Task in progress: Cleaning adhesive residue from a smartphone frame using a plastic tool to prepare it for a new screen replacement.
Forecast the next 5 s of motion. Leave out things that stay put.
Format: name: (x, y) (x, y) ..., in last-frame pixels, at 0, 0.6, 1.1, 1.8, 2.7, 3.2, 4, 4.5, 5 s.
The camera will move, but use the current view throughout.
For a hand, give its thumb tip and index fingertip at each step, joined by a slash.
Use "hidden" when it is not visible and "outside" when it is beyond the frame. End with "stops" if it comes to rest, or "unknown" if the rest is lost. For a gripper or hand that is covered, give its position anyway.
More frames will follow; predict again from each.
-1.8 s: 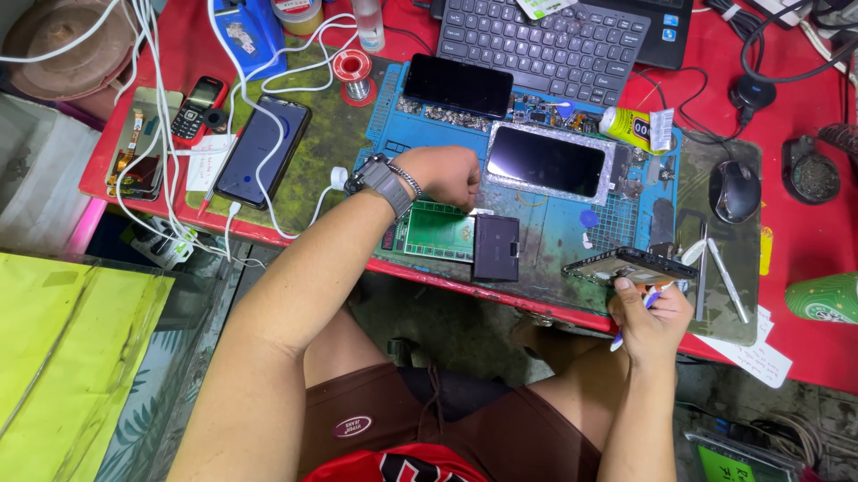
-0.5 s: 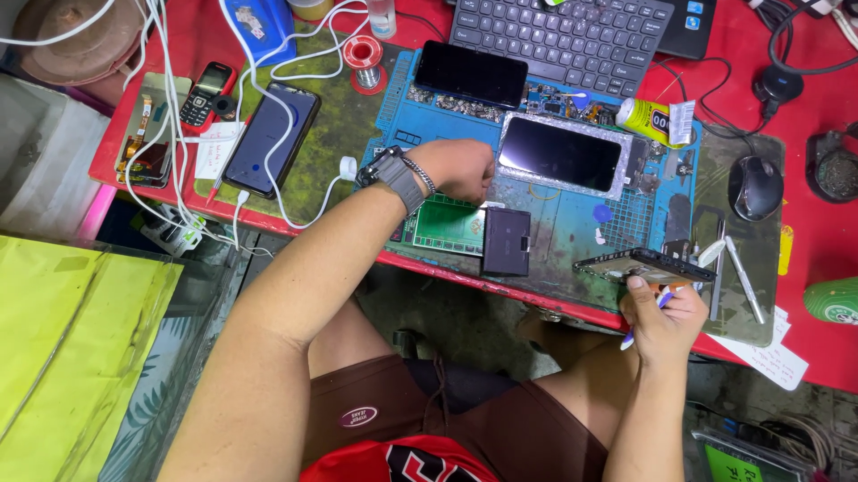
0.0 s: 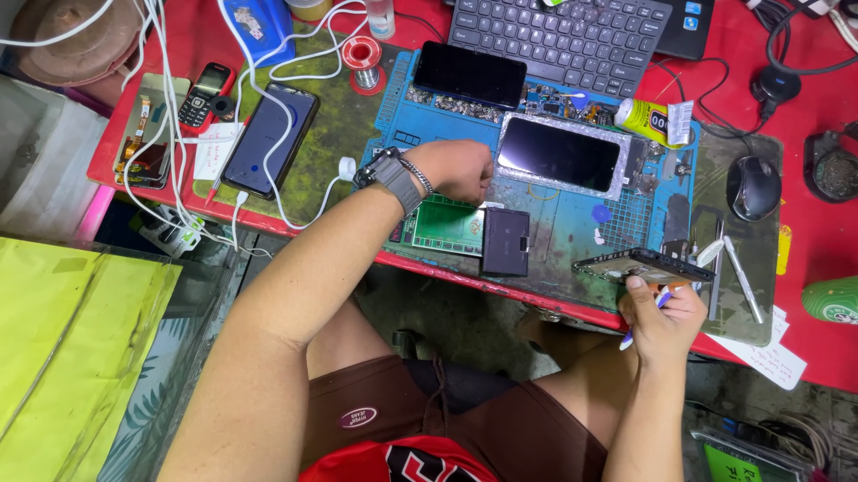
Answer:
black smartphone frame: (643, 265) (643, 266) (642, 266) (643, 265) (643, 264) (643, 265) (652, 260) (659, 264) (665, 270)
white and purple toothbrush: (660, 301) (660, 302) (659, 302) (660, 301) (660, 301) (660, 301) (662, 297) (682, 294) (701, 357)
left hand: (473, 197)/(474, 199) (474, 197)/(474, 201) (474, 199)/(474, 203) (473, 197)/(473, 202) (473, 199)/(474, 201) (475, 198)/(475, 202) (656, 286)/(660, 221) (667, 272)/(675, 255) (666, 280)/(664, 266)
right hand: (631, 277)/(639, 295) (631, 277)/(639, 297) (630, 277)/(638, 296) (632, 277)/(640, 297) (632, 277)/(641, 296) (633, 276)/(641, 296) (643, 272)/(645, 297) (642, 275)/(654, 289) (705, 344)/(668, 336)

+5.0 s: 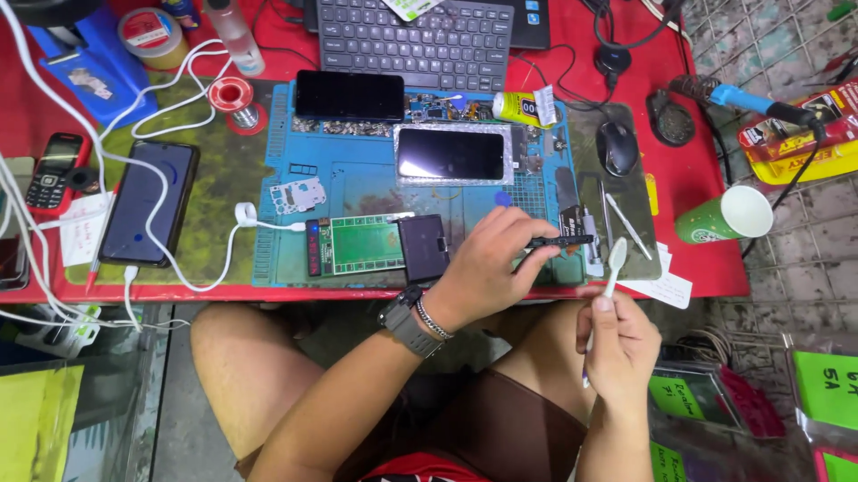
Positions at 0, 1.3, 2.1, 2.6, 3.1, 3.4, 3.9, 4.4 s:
black smartphone frame: (552, 242) (548, 256) (549, 258) (551, 254) (562, 271) (561, 273) (562, 266) (559, 259)
white and purple toothbrush: (603, 308) (597, 318) (570, 323) (566, 328) (606, 336) (589, 345) (565, 336) (561, 332)
left hand: (556, 250)/(551, 238) (556, 260)/(554, 251) (548, 262)/(555, 255) (541, 260)/(555, 251) (561, 278)/(559, 271) (559, 282)/(557, 275) (539, 274)/(555, 261) (533, 269)/(553, 258)
right hand: (603, 296)/(575, 297) (593, 302)/(564, 304) (562, 311)/(549, 299) (557, 311)/(544, 303) (604, 319)/(579, 314) (591, 333)/(574, 331) (556, 317)/(555, 320) (553, 313)/(557, 318)

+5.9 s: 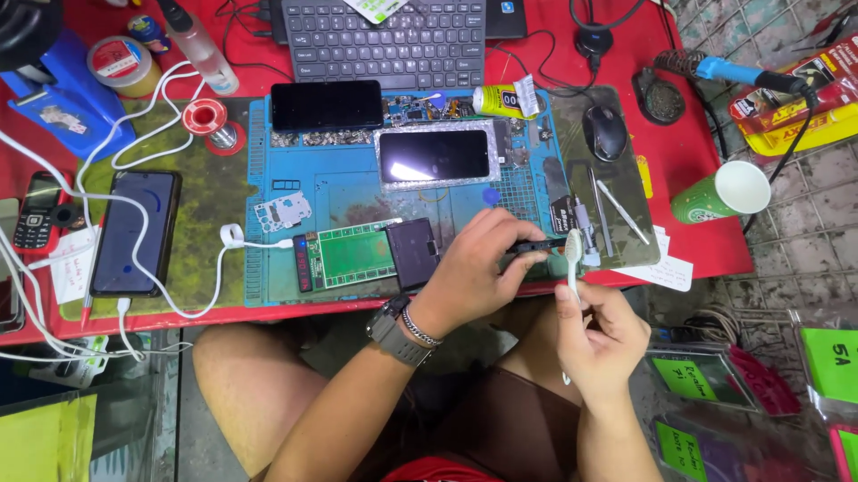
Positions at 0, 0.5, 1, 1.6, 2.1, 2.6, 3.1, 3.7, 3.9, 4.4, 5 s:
black smartphone frame: (539, 245) (536, 243) (538, 247) (534, 243) (536, 243) (534, 244) (535, 241) (536, 236) (537, 238) (532, 240) (532, 214)
white and purple toothbrush: (572, 303) (566, 305) (569, 303) (542, 305) (536, 315) (545, 302) (529, 304) (531, 308) (528, 312) (563, 302) (589, 294)
left hand: (541, 254)/(538, 242) (537, 250)/(538, 239) (539, 255)/(541, 239) (524, 252)/(534, 238) (536, 252)/(540, 236) (532, 251)/(537, 236) (543, 253)/(538, 236) (524, 241)/(525, 236) (530, 243)/(527, 234) (535, 243)/(527, 238) (530, 227)/(536, 207)
right hand: (564, 291)/(571, 292) (554, 286)/(561, 287) (566, 282)/(559, 281) (542, 282)/(523, 294) (524, 293)/(515, 306) (537, 281)/(538, 281) (519, 284)/(535, 313) (522, 287)/(524, 295) (520, 293)/(524, 295) (554, 275)/(550, 283) (588, 266)/(576, 273)

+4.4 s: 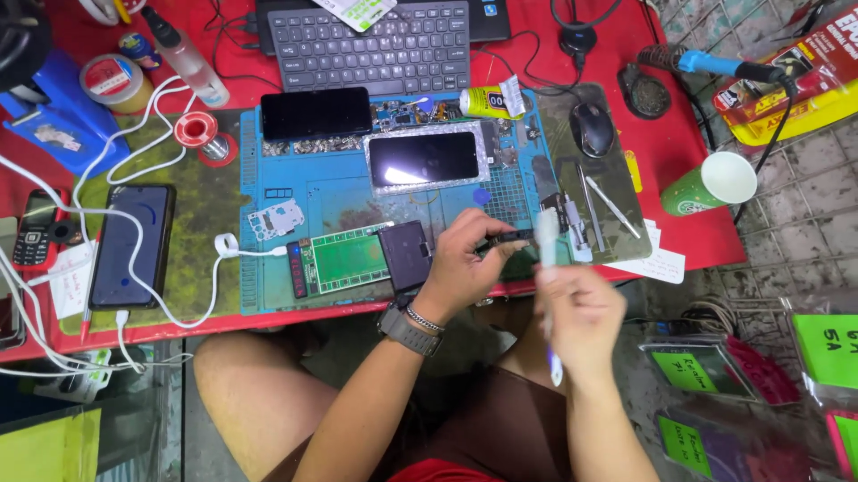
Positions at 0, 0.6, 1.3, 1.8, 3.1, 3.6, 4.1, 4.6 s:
black smartphone frame: (517, 237) (515, 211) (510, 244) (533, 256) stops
white and purple toothbrush: (551, 297) (576, 287) (553, 304) (585, 309) (593, 312) (567, 312) (589, 310) (564, 301)
left hand: (520, 240)/(513, 235) (514, 224)/(519, 204) (502, 251)/(519, 236) (534, 263)/(536, 250) stops
right hand: (541, 270)/(538, 278) (574, 260)/(563, 268) (543, 279)/(537, 281) (592, 282)/(569, 283) (595, 288)/(571, 289) (568, 291)/(543, 298) (598, 285)/(567, 287) (564, 271)/(547, 271)

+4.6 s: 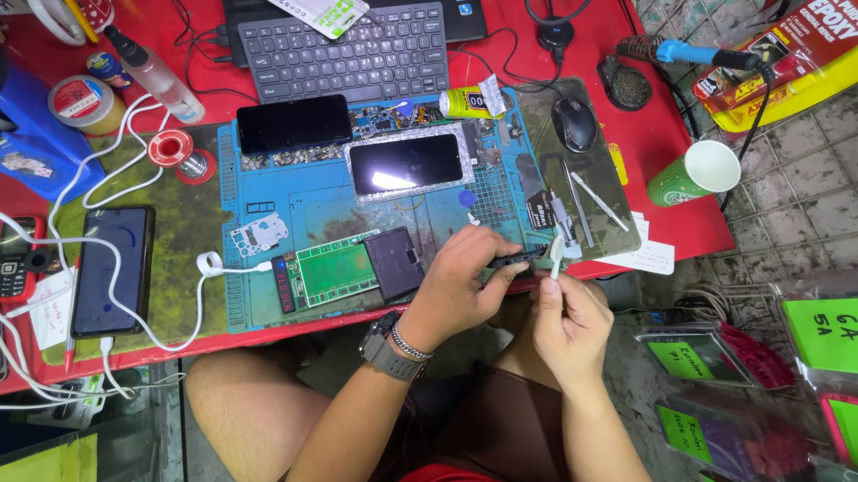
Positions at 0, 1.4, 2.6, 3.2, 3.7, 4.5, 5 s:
white and purple toothbrush: (552, 305) (560, 310) (562, 311) (552, 306) (582, 300) (554, 302) (552, 299)
right hand: (551, 274)/(534, 275) (551, 286)/(546, 289) (552, 289)/(552, 289) (551, 282)/(539, 272) (565, 277)/(575, 270) (543, 285)/(539, 284) (544, 285)/(540, 286)

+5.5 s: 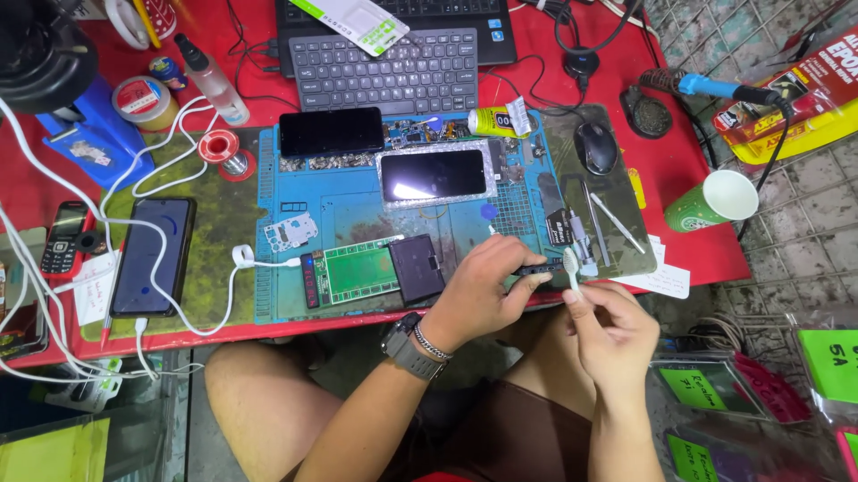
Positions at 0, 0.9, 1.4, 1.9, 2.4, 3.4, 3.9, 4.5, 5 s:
right hand: (571, 292)/(571, 290) (566, 294)/(563, 306) (569, 296)/(571, 297) (568, 294)/(567, 300) (563, 301)/(556, 314) (561, 295)/(556, 298) (573, 299)/(579, 303) (563, 300)/(558, 305) (567, 291)/(561, 298)

